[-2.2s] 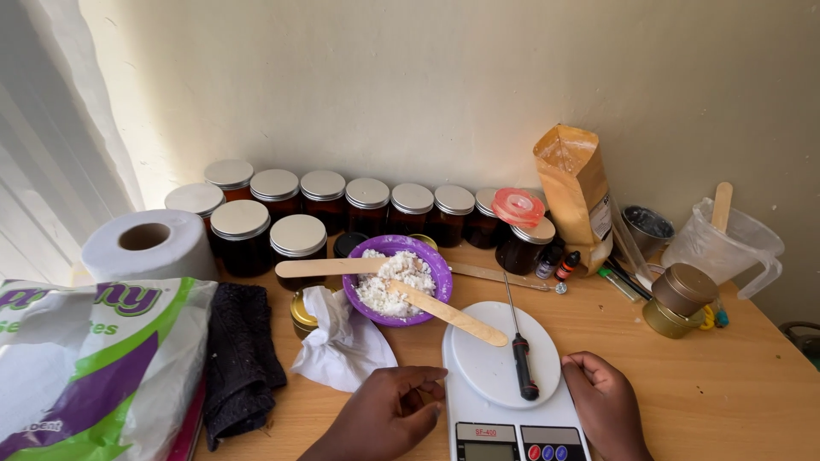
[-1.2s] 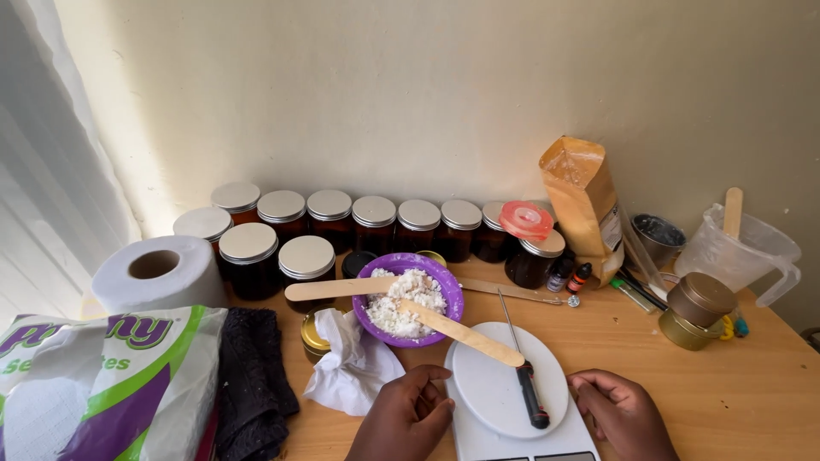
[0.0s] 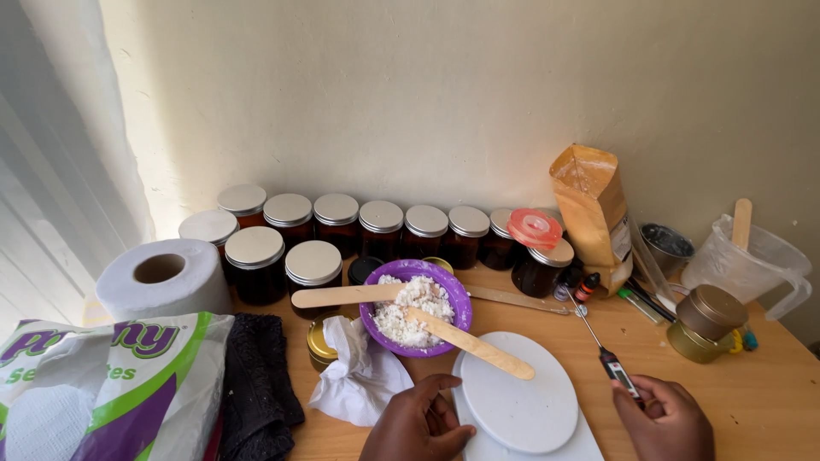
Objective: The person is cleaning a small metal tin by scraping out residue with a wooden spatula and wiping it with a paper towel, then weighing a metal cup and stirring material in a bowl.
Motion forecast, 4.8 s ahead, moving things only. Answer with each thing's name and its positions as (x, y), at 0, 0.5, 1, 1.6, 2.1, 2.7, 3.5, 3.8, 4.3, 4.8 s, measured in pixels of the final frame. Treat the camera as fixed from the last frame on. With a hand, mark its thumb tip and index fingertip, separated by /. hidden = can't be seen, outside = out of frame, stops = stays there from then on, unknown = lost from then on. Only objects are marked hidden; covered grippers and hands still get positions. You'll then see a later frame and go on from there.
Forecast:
wooden spatula: (469, 343) (469, 343) (469, 340) (465, 279) stops
white paper towel: (359, 376) (359, 376) (359, 376) (359, 376) (359, 376) (435, 328) (526, 375) (514, 363) (518, 360) (545, 351)
left hand: (473, 430)/(463, 381) (479, 438)/(469, 390) (465, 418)/(462, 402) (462, 418)/(462, 404) (459, 418)/(460, 405) (478, 430)/(478, 425) (444, 411)/(460, 367) (492, 449)/(505, 429) outside/(471, 370) (466, 456)/(477, 383)
right hand: (613, 385)/(622, 378) (620, 380)/(630, 372) (543, 360)/(537, 348) (502, 251)/(502, 243) (390, 306)/(368, 277) (503, 271)/(493, 264) (568, 352)/(578, 318) (504, 375)/(511, 338) (504, 367)/(525, 324) (525, 366)/(543, 329)

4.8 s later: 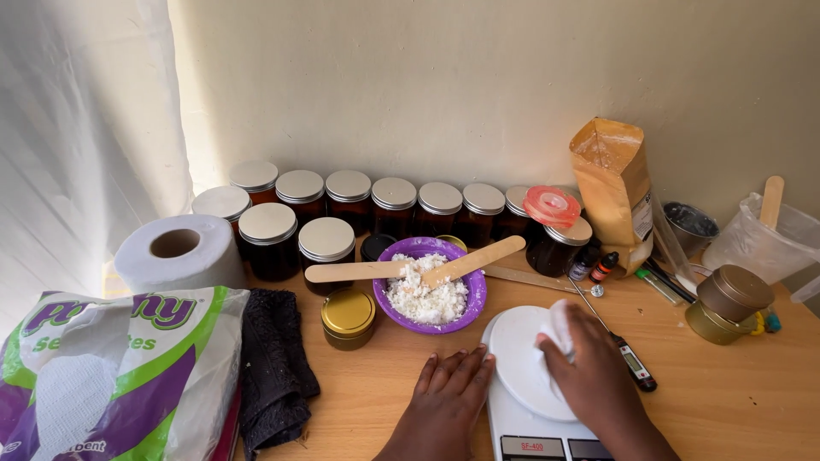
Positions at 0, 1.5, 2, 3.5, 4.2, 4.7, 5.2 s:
white paper towel: (557, 329) (547, 323) (505, 346) (520, 391) (641, 366) (566, 321) (577, 315)
left hand: (477, 429)/(489, 359) (481, 445)/(492, 365) outside/(481, 362) (486, 438)/(486, 372) outside/(488, 365) (508, 455)/(535, 443) (515, 456)/(530, 452)
right hand: (537, 343)/(557, 308) (540, 340)/(547, 304) (507, 379)/(481, 345) (486, 442)/(471, 413) (651, 354)/(628, 339) (536, 364)/(528, 320) (546, 356)/(548, 313)

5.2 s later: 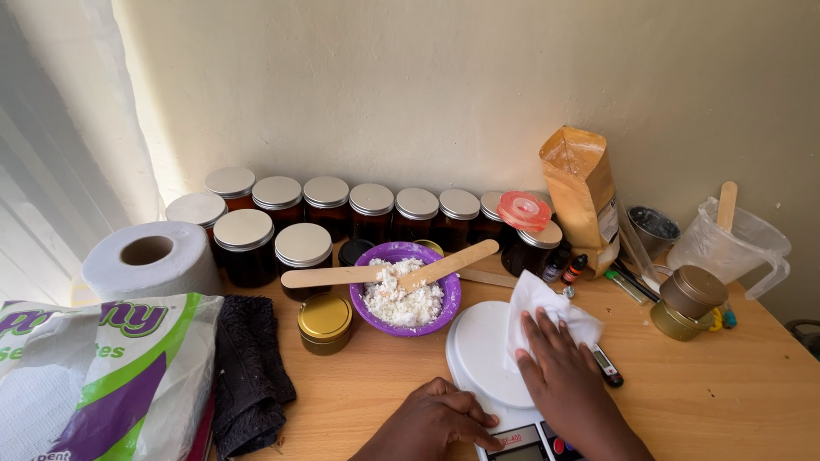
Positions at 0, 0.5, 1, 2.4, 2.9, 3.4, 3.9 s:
white paper towel: (548, 315) (541, 320) (472, 374) (409, 349) (399, 353) (400, 350) (408, 351)
metal cup with handle: (651, 232) (651, 232) (651, 232) (651, 232) (647, 225) (660, 211) (599, 252)
left hand: (486, 453)/(500, 449) (481, 447)/(491, 444) (489, 460)/(473, 402) (432, 386)/(438, 374) (434, 374)/(436, 382) (415, 379)/(425, 376) (459, 403)/(438, 368)
right hand: (517, 356)/(520, 314) (500, 363)/(509, 321) (489, 394)/(467, 381) (687, 252)/(673, 250) (647, 231)/(649, 224) (687, 214)/(672, 212) (639, 276)/(629, 267)

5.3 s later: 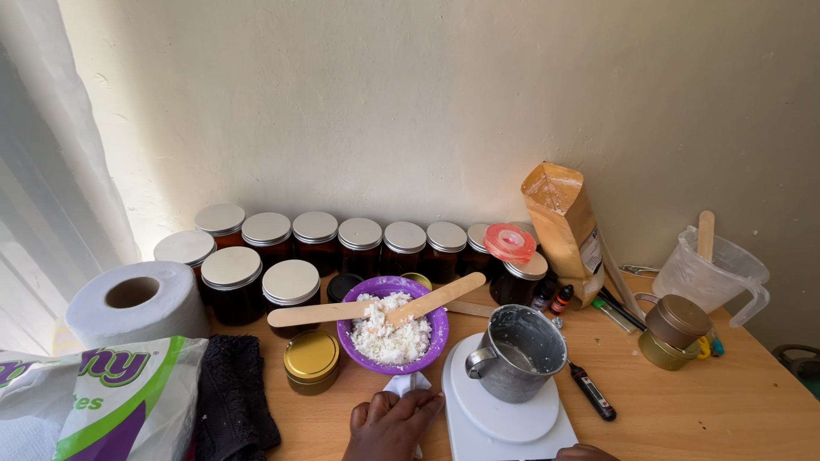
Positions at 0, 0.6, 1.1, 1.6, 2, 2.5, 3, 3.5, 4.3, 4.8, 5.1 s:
wooden spatula: (320, 312) (320, 312) (320, 312) (320, 312) (320, 312) (320, 312) (320, 312) (320, 312) (320, 312) (349, 310) (342, 307)
left hand: (434, 447)/(439, 395) outside/(444, 399) outside/(441, 396) (457, 459)/(442, 395) (453, 454)/(442, 396) (463, 458)/(439, 394) (400, 423)/(425, 413) (411, 440)/(432, 442) (396, 421)/(414, 419) unknown

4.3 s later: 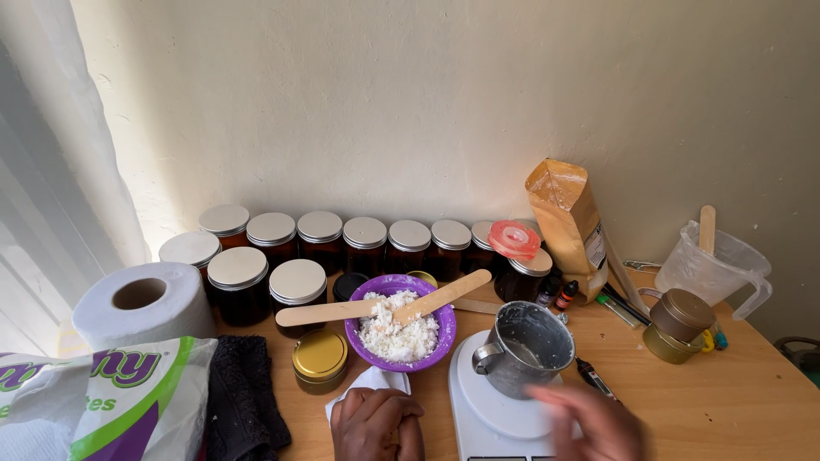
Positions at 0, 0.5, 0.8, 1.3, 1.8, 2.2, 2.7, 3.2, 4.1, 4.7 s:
wooden spatula: (443, 296) (443, 296) (443, 296) (443, 296) (430, 301) (443, 317) (407, 340) (396, 343) (414, 336) (394, 347)
wooden spatula: (328, 311) (352, 308) (345, 305) (347, 339) (351, 351) (343, 350) (336, 366) (347, 363) (340, 357) (336, 365)
right hand: (551, 396)/(532, 388) (299, 327)/(280, 328) (283, 351)/(279, 346) (407, 285)/(397, 277) (466, 292)/(463, 297) (476, 339)/(484, 352) (435, 406)/(427, 363) (426, 401)/(422, 365) (438, 391)/(431, 357) (428, 402)/(420, 369)

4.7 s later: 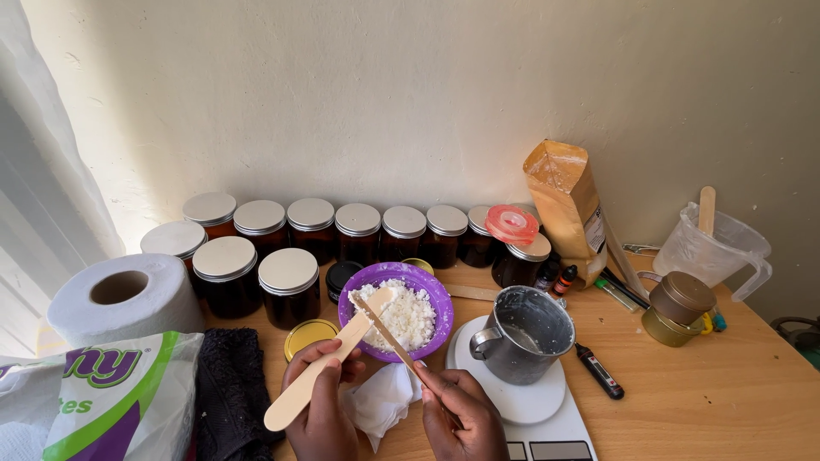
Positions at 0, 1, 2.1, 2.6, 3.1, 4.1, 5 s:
wooden spatula: (389, 338) (411, 328) (397, 334) (408, 326) (427, 319) (428, 318) (400, 324)
wooden spatula: (329, 359) (319, 362) (306, 369) (298, 372) (335, 354) (332, 355) (317, 360)
left hand: (333, 360)/(338, 348) (320, 375)/(323, 361) (290, 349)/(335, 340) (269, 354)/(326, 345) (312, 345)/(316, 335) (301, 351)/(321, 341) (296, 348)/(325, 334)
right hand: (426, 394)/(417, 360) (439, 384)/(434, 351) (428, 391)/(422, 357) (433, 384)/(429, 349) (446, 374)/(443, 342) (446, 374)/(445, 343) (425, 387)/(425, 356)

